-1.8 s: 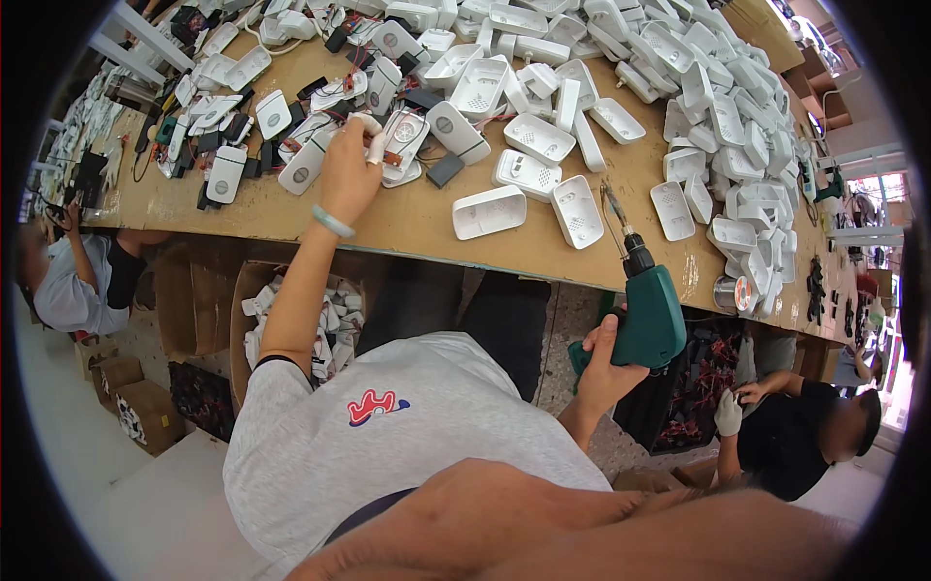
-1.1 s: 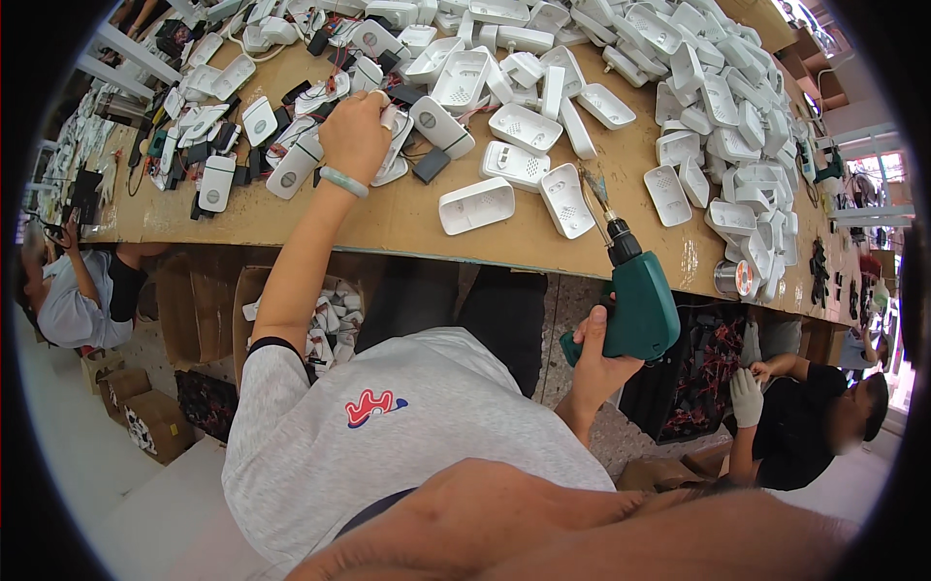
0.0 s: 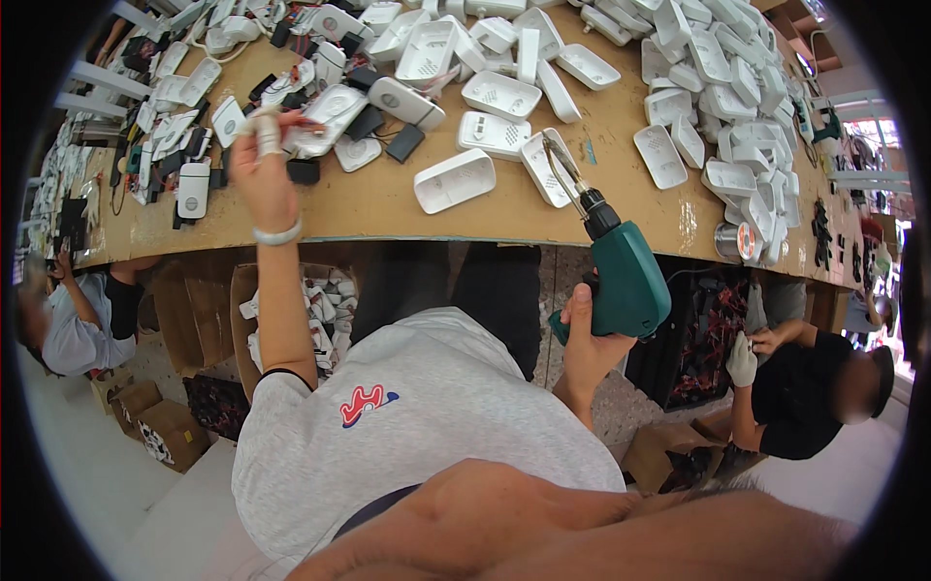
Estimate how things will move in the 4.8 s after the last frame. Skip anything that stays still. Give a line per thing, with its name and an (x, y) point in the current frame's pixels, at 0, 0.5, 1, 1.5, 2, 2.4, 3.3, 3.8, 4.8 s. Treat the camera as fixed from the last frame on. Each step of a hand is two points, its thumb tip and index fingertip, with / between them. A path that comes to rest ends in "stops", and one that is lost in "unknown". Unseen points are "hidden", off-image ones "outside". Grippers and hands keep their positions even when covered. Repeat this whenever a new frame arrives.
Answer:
green soldering gun: (627, 273) (573, 279) (540, 258) (536, 251) (533, 249) (533, 249) (542, 256) (576, 275) (552, 254)
white cover with wired circuit board: (326, 119) (368, 209) (373, 218) (373, 218) (373, 218) (373, 218) (373, 218) (398, 210) (366, 230)
white cover with wired circuit board: (406, 103) (374, 163) stops
left hand: (264, 122)/(274, 107) (417, 216)/(421, 198) (413, 210)/(416, 191) (419, 198)/(418, 185) (422, 198)/(420, 186) (423, 198)/(420, 186) (422, 203)/(421, 190) (427, 256)/(402, 218) (422, 184)/(421, 169)
right hand: (579, 282)/(599, 269) (541, 297)/(552, 289) (513, 284)/(530, 266) (511, 274)/(528, 259) (508, 272)/(524, 261) (507, 272)/(523, 262) (516, 279)/(532, 265) (541, 296)/(558, 276) (522, 277)/(531, 275)

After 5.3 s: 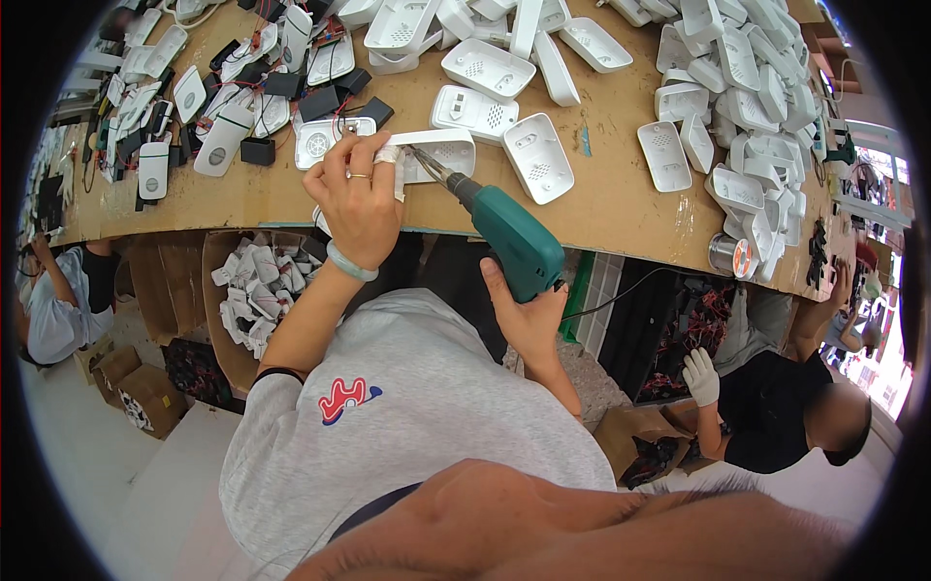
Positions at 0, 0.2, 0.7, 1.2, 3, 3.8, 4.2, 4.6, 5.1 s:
green soldering gun: (516, 237) (514, 235) (512, 235) (513, 243) (554, 269) (582, 259) (571, 257) (604, 272) (652, 300)
white plastic housing shell: (431, 155) (432, 155) (432, 157) (432, 157) (434, 157) (199, 268) (217, 290) hidden hidden
white cover with wired circuit board: (324, 219) (324, 219) (324, 219) (324, 219) (324, 219) (251, 282) (236, 278) hidden hidden
left hand: (390, 166)/(384, 157) (390, 167)/(385, 160) (388, 172)/(386, 165) (392, 171)/(387, 164) (386, 174)/(388, 165) (228, 269)/(218, 254) (237, 300)/(232, 303) (245, 305)/(230, 311) (458, 135)/(456, 97)
right hand: (482, 263)/(503, 243) (479, 261)/(501, 240) (478, 261)/(499, 241) (479, 265)/(499, 250) (513, 290)/(533, 273) (545, 280)/(561, 261) (512, 276)/(527, 252) (552, 283)/(565, 266) (607, 297)/(619, 286)

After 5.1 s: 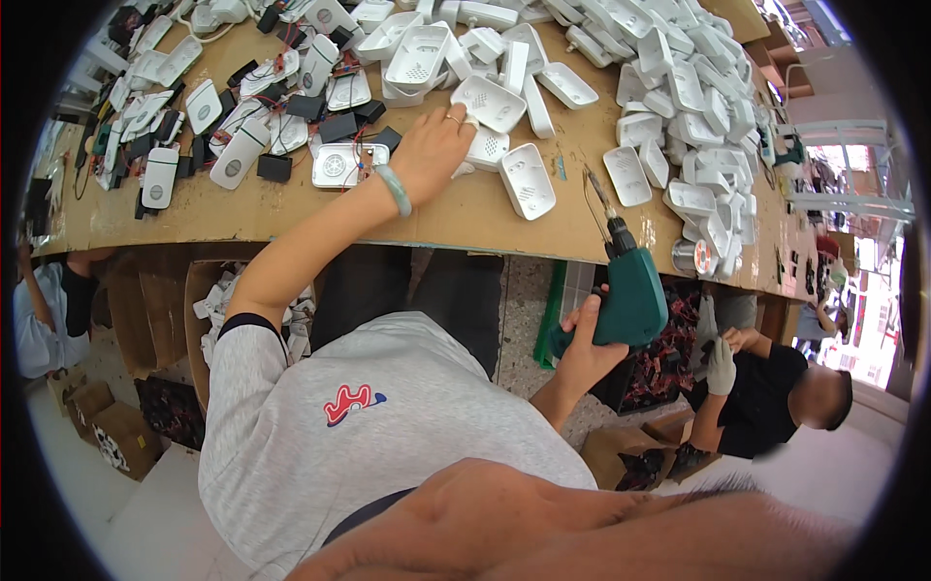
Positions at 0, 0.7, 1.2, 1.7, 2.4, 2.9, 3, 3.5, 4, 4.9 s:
green soldering gun: (633, 292) (620, 275) (572, 286) (537, 284) (522, 266) (520, 264) (520, 264) (518, 267) (526, 276) (564, 288)
white plastic housing shell: (482, 147) (458, 185) stops
white cover with wired circuit board: (349, 166) (362, 163) (349, 183) (357, 235) (357, 235) (357, 235) (357, 235) (357, 235) (357, 235) (386, 225)
left hand: (457, 165)/(456, 132) (366, 127)/(348, 114) (363, 201)/(364, 188) (422, 201)/(420, 189) (420, 204)/(422, 184) (418, 206)/(423, 184) (417, 208)/(422, 185) (420, 207)/(421, 190) (418, 207)/(421, 192) (367, 285)/(390, 268)
right hand: (595, 293)/(603, 285) (579, 279)/(588, 270) (532, 299)/(547, 288) (514, 300)/(523, 290) (496, 287)/(511, 276) (494, 284)/(510, 272) (494, 284)/(510, 272) (492, 288)/(510, 276) (497, 296)/(513, 285) (529, 306)/(537, 298)

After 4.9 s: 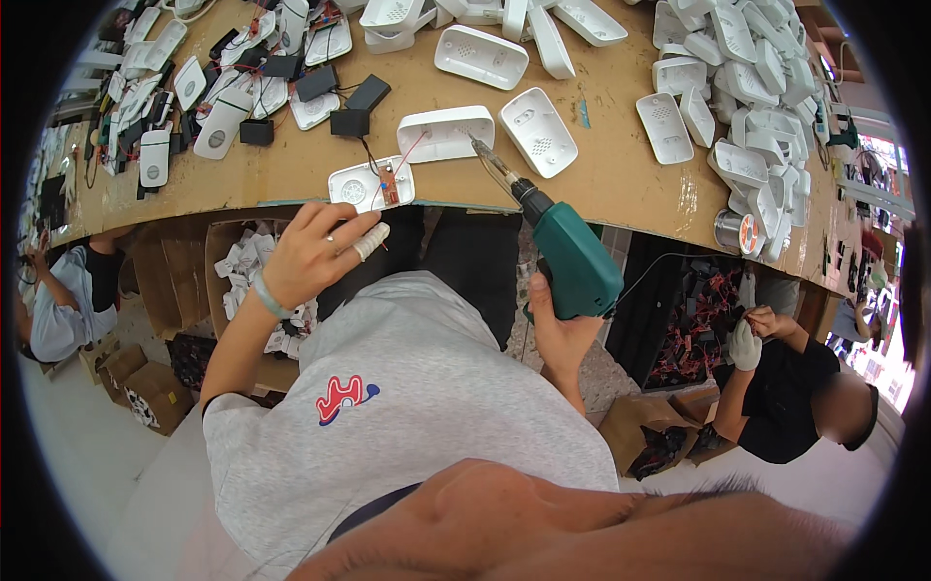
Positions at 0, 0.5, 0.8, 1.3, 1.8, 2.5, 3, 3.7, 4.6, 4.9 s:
green soldering gun: (576, 256) (550, 245) (533, 229) (528, 218) (528, 214) (528, 222) (528, 214) (529, 216) (570, 244) (598, 259)
white cover with wired circuit board: (371, 184) (335, 194) stops
left hand: (351, 251)/(374, 232) (402, 161)/(414, 137) (407, 150)/(405, 137) (398, 159)/(404, 133) (395, 159)/(404, 140) (396, 159)/(403, 139) (396, 159)/(403, 142) (397, 161)/(402, 137) (397, 162)/(402, 139) (402, 149)/(402, 133)
right hand: (532, 275)/(544, 265) (513, 264)/(523, 258) (500, 251)/(520, 236) (494, 241)/(516, 222) (495, 240)/(517, 224) (495, 247)/(518, 234) (495, 239)/(517, 225) (497, 239)/(517, 227) (530, 264)/(541, 254) (552, 273)/(571, 258)

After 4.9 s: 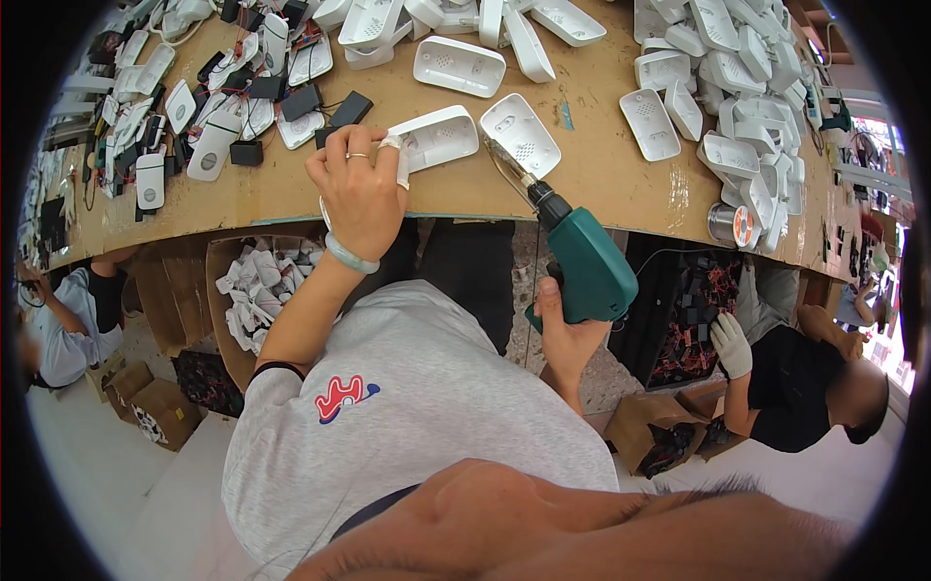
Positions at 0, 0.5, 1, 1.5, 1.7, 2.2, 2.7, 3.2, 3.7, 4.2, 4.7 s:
green soldering gun: (589, 261) (603, 265) (594, 248) (606, 239) (640, 244) (641, 262) (610, 246) (597, 248) (584, 250) (567, 278) (514, 273)
white plastic housing shell: (432, 139) (388, 149) (235, 288) hidden hidden hidden hidden hidden hidden hidden hidden
white cover with wired circuit board: (326, 209) (361, 210) (261, 297) hidden hidden hidden hidden hidden hidden hidden hidden
white plastic housing shell: (372, 19) (372, 19) (372, 19) (372, 19) (372, 19) (420, 144) (401, 144) stops
white cover with wired circuit board: (233, 61) (233, 61) (233, 61) (233, 61) (233, 61) (233, 61) (229, 64) (231, 65) (231, 97) (305, 178) (321, 184)
left hand: (389, 162)/(388, 146) (355, 173)/(353, 157) (242, 307)/(242, 299) (254, 301)/(248, 300) (306, 118)/(293, 80) (387, 190)/(389, 182) (234, 78)/(230, 73) (242, 76)/(233, 76) (200, 82)/(165, 90) (320, 167)/(306, 154) (402, 166)/(402, 153)
right hand: (543, 278)/(562, 261) (554, 279)/(576, 260) (544, 263)/(563, 244) (553, 254)/(571, 238) (583, 250)/(599, 235) (595, 267)/(607, 253) (557, 258)/(575, 243) unknown

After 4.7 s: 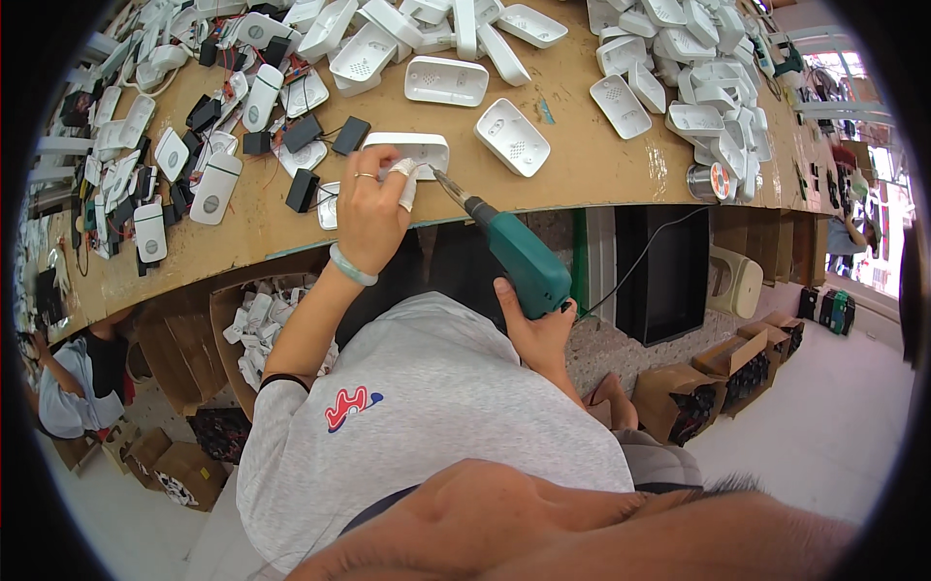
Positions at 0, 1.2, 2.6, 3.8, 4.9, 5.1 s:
green soldering gun: (527, 261) (506, 241) (509, 239) hidden hidden (511, 243)
right hand: (499, 282)/(515, 268) (480, 262)/(505, 243) (481, 262)/(503, 250) unknown

